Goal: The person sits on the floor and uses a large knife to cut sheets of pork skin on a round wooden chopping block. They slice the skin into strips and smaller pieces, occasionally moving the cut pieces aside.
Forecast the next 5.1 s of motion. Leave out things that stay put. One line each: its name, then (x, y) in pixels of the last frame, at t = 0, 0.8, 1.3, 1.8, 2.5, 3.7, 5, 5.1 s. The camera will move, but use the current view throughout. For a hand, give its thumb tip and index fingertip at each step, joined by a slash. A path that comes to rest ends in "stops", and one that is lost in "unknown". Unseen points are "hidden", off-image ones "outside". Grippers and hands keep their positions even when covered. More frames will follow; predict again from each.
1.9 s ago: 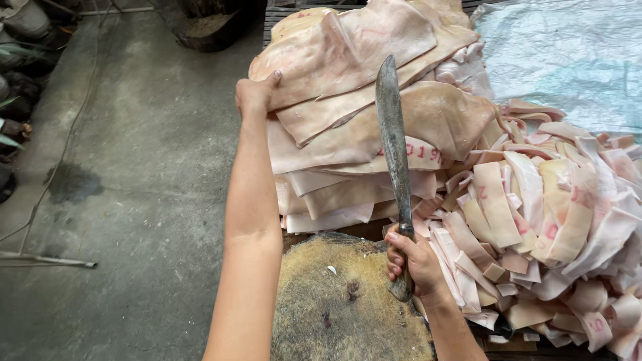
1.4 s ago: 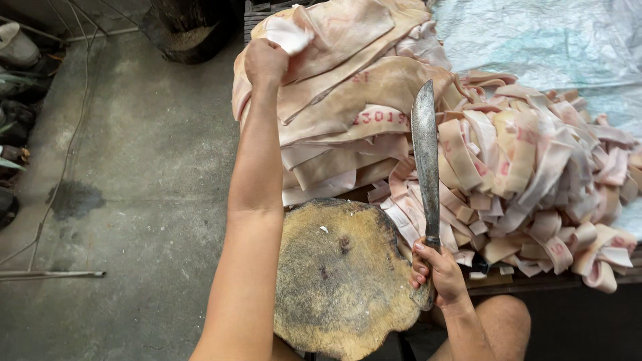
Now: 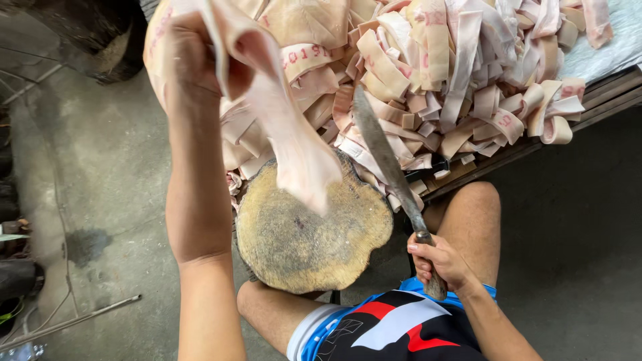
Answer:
large knife: (397, 183) (434, 203) (403, 187) (368, 196) (430, 217) (342, 213) (335, 233) (347, 234)
pork skin sheet: (276, 110) (357, 223) (346, 223) (332, 217) (333, 210) (336, 224) (309, 256) (306, 263)
left hand: (216, 25)/(221, 12) (292, 244)/(289, 223) (293, 242)/(288, 238) (272, 263)/(276, 259) (270, 264)/(269, 255) (281, 290)/(279, 279) (275, 276)/(276, 264) (275, 276)/(276, 263)
right hand: (411, 244)/(414, 249) (439, 273)/(435, 273) (414, 235)/(415, 231) (400, 258)/(401, 223) (454, 336)/(458, 306) (387, 260)/(377, 236) (388, 296)/(378, 274) (393, 285)/(383, 258)

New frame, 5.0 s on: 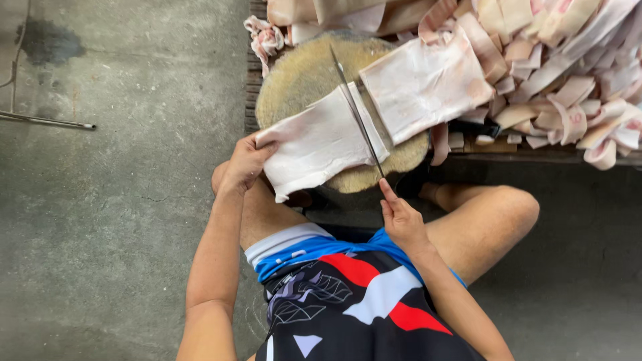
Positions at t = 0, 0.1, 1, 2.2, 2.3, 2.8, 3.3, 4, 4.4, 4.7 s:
large knife: (361, 125) (367, 137) (362, 102) (373, 127) (373, 131) (352, 132) (351, 127) (364, 130) (348, 114) (358, 106)
pork skin sheet: (319, 142) (313, 147) (323, 138) (317, 144) (318, 145) (308, 145) (314, 141) (307, 135) (323, 140) (325, 139)
bunch of pork skin strips: hidden hidden hidden (387, 117) (388, 120) (374, 120) stops
left hand: (277, 146)/(282, 136) (278, 145)/(283, 134) (288, 135)/(293, 125) (288, 141)/(292, 132) (289, 138)/(293, 128) (276, 139)/(294, 127) (298, 110)/(311, 109) (278, 115)/(297, 103) (292, 142)/(298, 128) (296, 130)/(302, 118)
right hand: (383, 206)/(385, 181) (389, 201)/(390, 174) (386, 193)/(391, 159) (394, 186)/(398, 158) (386, 189)/(392, 160) (380, 207)/(381, 179) (374, 195)/(374, 169) (391, 205)/(393, 181) (375, 199)/(378, 172) (385, 206)/(387, 174)

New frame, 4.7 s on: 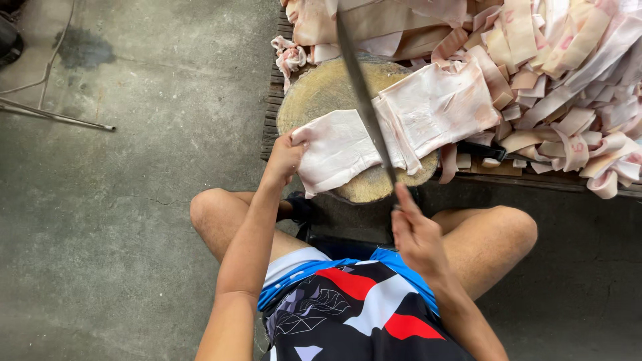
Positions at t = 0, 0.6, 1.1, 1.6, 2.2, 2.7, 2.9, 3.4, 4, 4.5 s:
large knife: (371, 120) (361, 148) (346, 134) (346, 138) (367, 121) (376, 111) (386, 100) (359, 121) (355, 149) (515, 144)
pork skin sheet: (336, 150) (323, 151) (328, 149) (328, 150) (331, 148) (338, 148) (339, 148) (337, 147) (335, 153) (341, 149)
bunch of pork skin strips: (398, 135) (398, 135) (398, 135) (398, 135) (392, 129) (392, 121) stops
left hand: (309, 140)/(314, 130) (303, 141)/(308, 132) (298, 135)/(300, 131) (293, 137)/(297, 133) (308, 137)/(311, 127) (310, 133)/(310, 131) (310, 133)/(312, 131) (309, 133)/(310, 130) (308, 134)/(309, 131) (293, 141)/(294, 140)
right hand: (393, 217)/(396, 187) (387, 211)/(390, 187) (364, 203)/(367, 177) (374, 213)/(376, 193) (384, 206)/(390, 178) (390, 187)/(395, 160) (400, 198)/(409, 169) (385, 213)/(390, 181) (379, 211)/(380, 184) (404, 243)/(424, 221)

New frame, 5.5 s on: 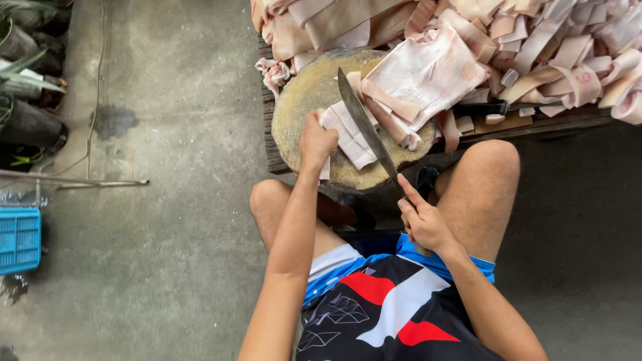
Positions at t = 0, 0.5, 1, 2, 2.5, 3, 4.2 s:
large knife: (371, 137) (365, 140) (351, 157) (443, 120) (415, 128) (505, 97) (412, 140)
pork skin sheet: (346, 135) (328, 142) (319, 154) hidden hidden hidden hidden
squarish piece of pork skin: (426, 75) (426, 75) (426, 75) (426, 75) (426, 75) (426, 75) (344, 130)
bunch of pork skin strips: (389, 112) (389, 112) (389, 112) (370, 136) (355, 138) outside hidden
left hand: (330, 130)/(315, 110) (324, 135)/(321, 128) (318, 143)/(321, 147) (336, 159)/(395, 110) (349, 134)/(362, 118) outside (308, 117)/(285, 106)
right hand: (400, 206)/(399, 177) (405, 208)/(401, 178) (396, 220)/(388, 190) (447, 196)/(442, 165) (425, 201)/(430, 169) (471, 184)/(485, 154) (434, 186)/(421, 175)

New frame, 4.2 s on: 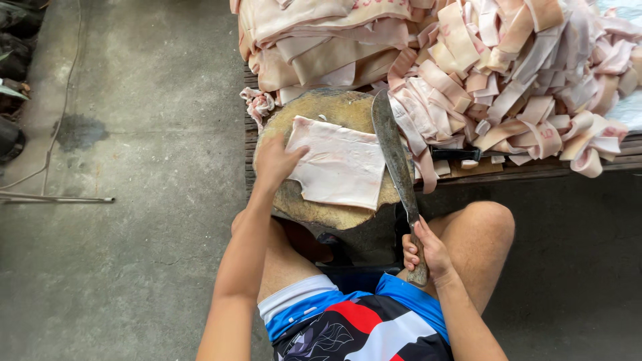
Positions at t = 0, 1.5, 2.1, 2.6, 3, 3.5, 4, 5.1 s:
large knife: (401, 178) (343, 156) (342, 157) (488, 146) (345, 165) (327, 161) (377, 151) (333, 160)
squarish piece of pork skin: (338, 163) (315, 172) (321, 179) (320, 176) (313, 182) (318, 175) (319, 176) (317, 181)
left hand: (305, 148)/(284, 134) (279, 178)/(278, 170) (293, 174)/(292, 164) (288, 174)/(288, 164) (291, 173)/(288, 162) (295, 171)/(295, 160) (291, 173)/(293, 163) (293, 173)/(294, 170)
right hand: (419, 224)/(407, 212) (370, 226)/(368, 202) (369, 224)/(369, 199) (393, 240)/(404, 218) (375, 220)/(375, 197) (355, 227)/(354, 200) (387, 243)/(381, 230) (367, 229)/(365, 203)

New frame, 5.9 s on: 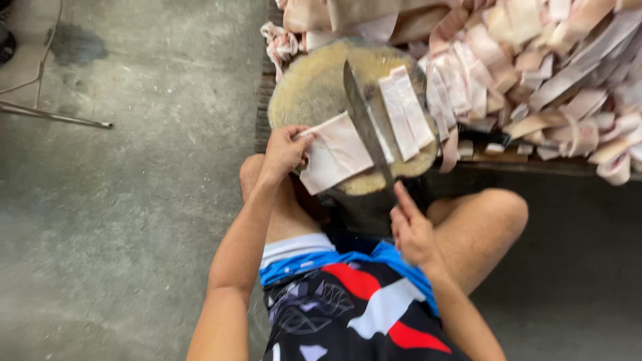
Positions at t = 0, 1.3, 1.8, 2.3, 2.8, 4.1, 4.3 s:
large knife: (371, 140) (363, 136) (368, 123) (349, 122) (336, 147) (350, 151) (400, 137)
squarish piece of pork skin: (336, 152) (336, 149) (337, 155) (330, 158) (330, 158) (345, 165) (348, 158)
row of pork skin strips: (404, 113) (404, 113) (404, 113) (404, 113) (404, 113) (422, 120) (427, 106)
left hand: (310, 134)/(313, 132) (309, 135)/(314, 136) (307, 138)/(310, 139) (320, 173)/(316, 169) (309, 173)/(308, 172) (340, 156)/(338, 152) (336, 152)/(333, 143)
right hand: (393, 210)/(398, 182) (381, 212)/(386, 186) (378, 232)/(382, 211) (379, 213)/(381, 182) (369, 214)/(366, 190) (386, 219)/(389, 192) (414, 203)/(423, 176)

